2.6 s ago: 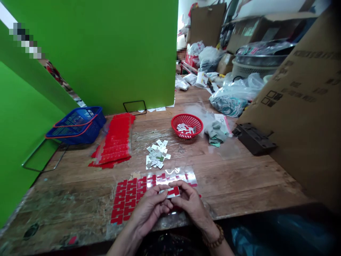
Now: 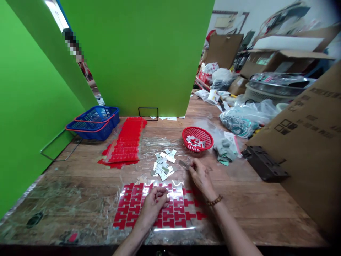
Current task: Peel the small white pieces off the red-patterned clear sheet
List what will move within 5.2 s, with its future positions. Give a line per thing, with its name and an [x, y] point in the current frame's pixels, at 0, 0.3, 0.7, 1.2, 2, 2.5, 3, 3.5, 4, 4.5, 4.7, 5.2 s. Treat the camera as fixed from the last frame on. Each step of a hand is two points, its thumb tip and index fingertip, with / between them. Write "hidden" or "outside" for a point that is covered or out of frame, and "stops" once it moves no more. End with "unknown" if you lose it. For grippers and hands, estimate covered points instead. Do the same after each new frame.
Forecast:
small shiny white plate: [184, 165] [175, 189] [172, 192] [169, 191] [169, 192] [168, 190] [168, 190] [174, 197] [175, 205] stops
red T-shaped sticker: hidden hidden hidden hidden hidden hidden [180, 197] [189, 203] [181, 208] stops
left hand: [169, 194]/[167, 192] [170, 187]/[173, 189] [171, 191]/[168, 192] [172, 192]/[169, 188] [171, 192]/[169, 188] [170, 191]/[167, 187] [169, 191]/[166, 187] [173, 196]/[171, 192] [178, 203]/[178, 200] stops
right hand: [190, 167]/[190, 168] [188, 194]/[184, 199] [198, 196]/[195, 196] [187, 197]/[182, 197] [185, 199]/[180, 199] [184, 196]/[181, 198] [181, 203]/[181, 206] [191, 204]/[193, 206] [187, 209]/[186, 213] stops

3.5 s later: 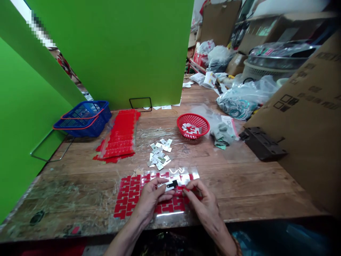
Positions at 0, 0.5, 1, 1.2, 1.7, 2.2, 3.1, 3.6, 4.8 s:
small shiny white plate: [169, 186] [171, 193] [171, 193] [171, 194] [171, 193] [169, 192] [170, 191] [170, 192] [173, 195]
red T-shaped sticker: [184, 189] [176, 195] [176, 195] [176, 195] [176, 195] [174, 192] [175, 192] [176, 193] [179, 196]
left hand: [168, 185]/[167, 181] [173, 191]/[174, 188] [175, 191]/[174, 189] [175, 191]/[174, 189] [175, 190]/[173, 188] [174, 190]/[171, 187] [176, 190]/[172, 187] [178, 192]/[173, 188] [177, 194]/[173, 190]
right hand: [187, 190]/[188, 192] [182, 196]/[182, 199] [183, 196]/[182, 199] [183, 196]/[182, 199] [183, 196]/[181, 200] [179, 196]/[178, 199] [181, 192]/[181, 194] [181, 193]/[180, 195] [183, 194]/[182, 194]

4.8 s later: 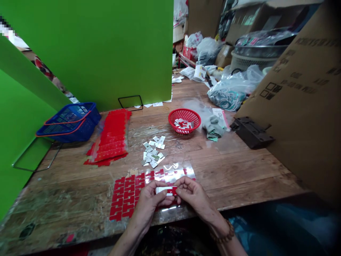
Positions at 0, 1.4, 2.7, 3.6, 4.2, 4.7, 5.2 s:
small shiny white plate: hidden hidden hidden [161, 156] [160, 183] stops
left hand: [170, 189]/[167, 186] [166, 190]/[166, 187] [154, 184]/[156, 182] [156, 184]/[157, 182] [160, 181]/[160, 178] [162, 183]/[160, 179] [162, 183]/[160, 179]
right hand: [177, 189]/[175, 189] [169, 201]/[169, 189] [173, 135]/[175, 129] [167, 159]/[167, 159] [171, 184]/[165, 186] [184, 188]/[179, 188] [179, 190]/[177, 194]

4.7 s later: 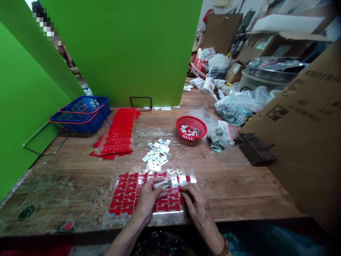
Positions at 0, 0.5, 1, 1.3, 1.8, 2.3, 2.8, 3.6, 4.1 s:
small shiny white plate: [164, 184] [164, 184] [164, 185] [164, 185] [164, 185] [165, 187] [167, 191] stops
left hand: [165, 185]/[163, 180] [165, 184]/[163, 180] [166, 184]/[163, 181] [165, 184]/[163, 181] [165, 184]/[163, 181] [164, 185]/[163, 183] [168, 189]/[167, 186] stops
right hand: [186, 193]/[181, 193] [180, 195]/[179, 198] [179, 198]/[175, 200] [180, 196]/[177, 187] [176, 198]/[175, 201] [182, 194]/[184, 197] [178, 192]/[179, 196] stops

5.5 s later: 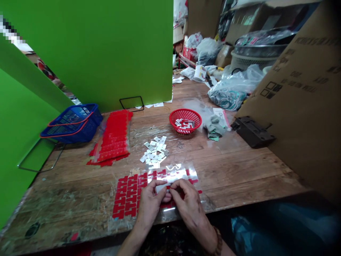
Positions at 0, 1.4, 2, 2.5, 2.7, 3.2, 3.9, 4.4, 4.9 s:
small shiny white plate: [164, 188] [163, 189] [162, 189] [165, 192] [166, 195] [189, 218] [210, 248] [219, 232] hidden
red T-shaped sticker: [169, 188] [169, 188] [169, 188] [170, 192] [172, 195] [194, 218] [215, 247] [222, 232] hidden
left hand: [170, 186]/[166, 183] [170, 187]/[165, 183] [167, 186]/[163, 183] [169, 191]/[166, 187] [171, 193]/[167, 188] [185, 211]/[186, 215] [211, 237]/[209, 245] [218, 214]/[210, 220] [193, 203]/[190, 197]
right hand: [174, 190]/[173, 194] [176, 187]/[175, 187] [179, 187]/[178, 188] [173, 187]/[173, 190] [176, 190]/[174, 192] [194, 227]/[192, 207] [225, 242]/[211, 229] unknown

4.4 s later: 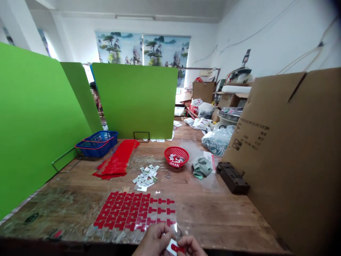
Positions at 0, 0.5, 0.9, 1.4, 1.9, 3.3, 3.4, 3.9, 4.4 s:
small shiny white plate: hidden hidden hidden hidden [148, 193] [152, 201] stops
left hand: [176, 229]/[171, 239] [161, 217]/[162, 216] [134, 207]/[138, 204] [131, 220]/[138, 204] [137, 200]/[140, 193] [155, 198]/[154, 202] [155, 200]/[155, 202] stops

